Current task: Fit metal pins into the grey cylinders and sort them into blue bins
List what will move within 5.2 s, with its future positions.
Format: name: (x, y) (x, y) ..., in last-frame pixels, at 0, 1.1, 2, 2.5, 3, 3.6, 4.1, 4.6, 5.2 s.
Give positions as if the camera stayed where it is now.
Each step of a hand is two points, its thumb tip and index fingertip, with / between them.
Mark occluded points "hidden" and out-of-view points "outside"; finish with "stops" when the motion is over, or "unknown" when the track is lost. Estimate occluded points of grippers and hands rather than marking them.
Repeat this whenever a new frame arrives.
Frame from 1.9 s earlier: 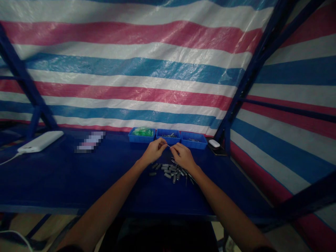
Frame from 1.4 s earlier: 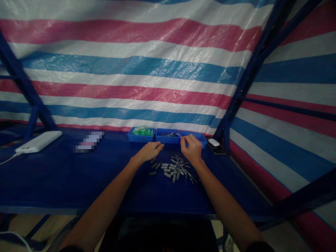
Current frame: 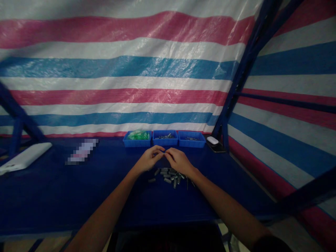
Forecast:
grey cylinder: hidden (150, 170) (158, 155) (161, 153) (159, 153) hidden hidden hidden hidden
grey cylinder: (157, 172) (157, 172) (157, 172) (157, 172) (157, 172) (158, 166) (161, 155) (162, 151) (170, 135)
left hand: (164, 154)/(165, 152) (151, 168)/(148, 165) (159, 150)/(157, 158) (161, 154)/(162, 147) (161, 149)/(159, 156) (157, 168)/(158, 165) (161, 151)/(159, 159) (162, 153)/(163, 150) (162, 158)/(169, 154)
right hand: (166, 155)/(165, 157) (179, 135)/(183, 129) (162, 155)/(160, 153) (164, 150)/(164, 155) (162, 153)/(162, 152) (180, 139)/(183, 136) (160, 157)/(159, 154) (164, 148)/(163, 155) (170, 138)/(170, 133)

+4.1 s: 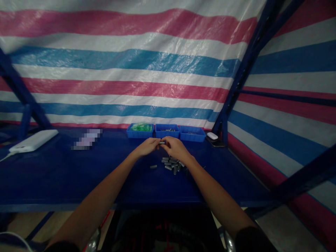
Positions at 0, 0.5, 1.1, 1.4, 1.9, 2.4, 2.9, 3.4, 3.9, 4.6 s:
grey cylinder: (162, 143) (163, 139) (172, 125) hidden hidden hidden hidden hidden hidden hidden
thin metal pin: hidden hidden hidden hidden hidden (160, 142) (162, 139) (168, 131) hidden hidden
left hand: (162, 139)/(160, 148) (164, 141)/(165, 139) (163, 146)/(170, 144) (164, 153)/(164, 153) (165, 151)/(164, 152) (157, 139)/(158, 139) (160, 140)/(159, 141) (164, 141)/(164, 141) (163, 153)/(162, 150) (163, 143)/(164, 143)
right hand: (161, 146)/(160, 143) (166, 137)/(165, 144) (172, 127)/(172, 124) (182, 131)/(183, 128) (168, 139)/(167, 139) (163, 144)/(162, 143) (166, 138)/(165, 142) (172, 132)/(170, 133) (181, 134)/(181, 133) (164, 140)/(165, 145)

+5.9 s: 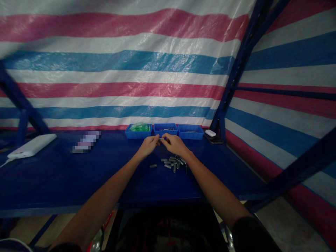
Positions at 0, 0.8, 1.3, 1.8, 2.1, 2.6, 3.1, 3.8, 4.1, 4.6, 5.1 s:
grey cylinder: (161, 139) (170, 127) hidden hidden hidden hidden hidden hidden hidden hidden hidden
thin metal pin: hidden hidden (168, 152) (161, 139) (164, 138) (161, 135) hidden hidden hidden hidden hidden
left hand: (159, 135)/(160, 144) (164, 141)/(167, 140) (165, 152)/(165, 153) (157, 138)/(159, 142) (163, 140)/(163, 140) (161, 137)/(164, 139) (168, 151)/(168, 152) (158, 138)/(158, 135) (162, 143)/(162, 139) (165, 144)/(164, 136) (165, 142)/(163, 135)
right hand: (162, 140)/(162, 141) (169, 128)/(170, 129) (176, 133)/(176, 133) (162, 142)/(161, 142) (164, 135)/(167, 142) (162, 134)/(160, 136) (182, 132)/(183, 129) (167, 139)/(162, 139) (165, 137)/(160, 137) (162, 136)/(163, 136) (161, 137)/(160, 140)

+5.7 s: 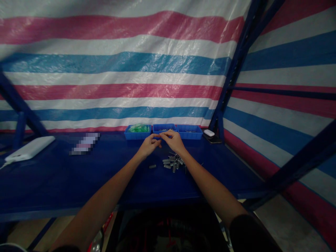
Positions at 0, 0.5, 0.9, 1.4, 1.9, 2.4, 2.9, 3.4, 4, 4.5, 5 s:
thin metal pin: (161, 134) (161, 133) (160, 136) (161, 137) (185, 116) hidden hidden hidden hidden hidden hidden
thin metal pin: hidden hidden hidden hidden hidden hidden hidden hidden (169, 152) (163, 140) (163, 139)
left hand: (163, 141)/(161, 137) (159, 136)/(160, 139) (160, 137)/(160, 139) (159, 137)/(159, 144) (168, 152)/(170, 148) (159, 143)/(159, 146) (159, 138)/(160, 139) (164, 147)/(165, 148) (165, 150)/(166, 152) (162, 142)/(162, 142) (161, 140)/(163, 144)
right hand: (161, 135)/(159, 136) (161, 135)/(159, 137) (162, 136)/(161, 138) (161, 137)/(162, 140) (187, 119)/(189, 117) (167, 137)/(167, 137) (164, 139)/(165, 144) (181, 126)/(181, 130) (172, 139)/(173, 141) (166, 141)/(167, 144) (166, 139)/(169, 145)

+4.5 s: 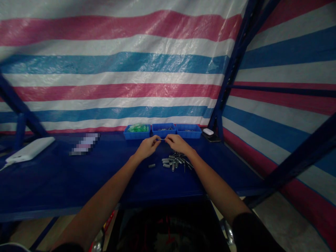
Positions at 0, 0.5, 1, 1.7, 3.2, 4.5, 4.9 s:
grey cylinder: hidden hidden (168, 151) (159, 143) hidden hidden hidden
left hand: (161, 142)/(161, 141) (160, 139)/(162, 143) (165, 153)/(167, 152) (158, 139)/(157, 147) (165, 150)/(164, 152) (160, 145)/(162, 146) (149, 167)/(152, 167)
right hand: (165, 140)/(166, 144) (165, 138)/(168, 144) (181, 131)/(185, 128) (162, 145)/(159, 142) (176, 132)/(174, 132) (166, 136)/(166, 141) (166, 114)/(168, 115)

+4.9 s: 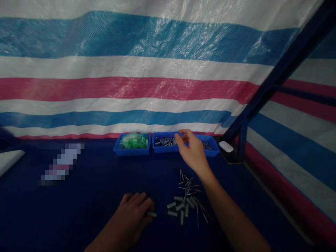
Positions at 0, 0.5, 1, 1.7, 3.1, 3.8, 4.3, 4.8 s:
grey cylinder: (151, 214) (166, 184) (164, 183) hidden hidden hidden hidden hidden
grey cylinder: (171, 205) (171, 205) (169, 203) (167, 200) (167, 189) hidden hidden hidden
left hand: (146, 217)/(151, 214) (163, 178)/(160, 193) (162, 185)/(163, 185) (167, 204)/(170, 203) (165, 190)/(167, 191) (167, 181)/(165, 183) (164, 177)/(167, 171) (166, 175)/(167, 180)
right hand: (174, 134)/(176, 131) (166, 187)/(164, 186) (164, 189)/(164, 182) (182, 155)/(179, 149) (171, 196)/(171, 195) (180, 175)/(179, 167) (172, 180)/(172, 180) (169, 187)/(169, 176)

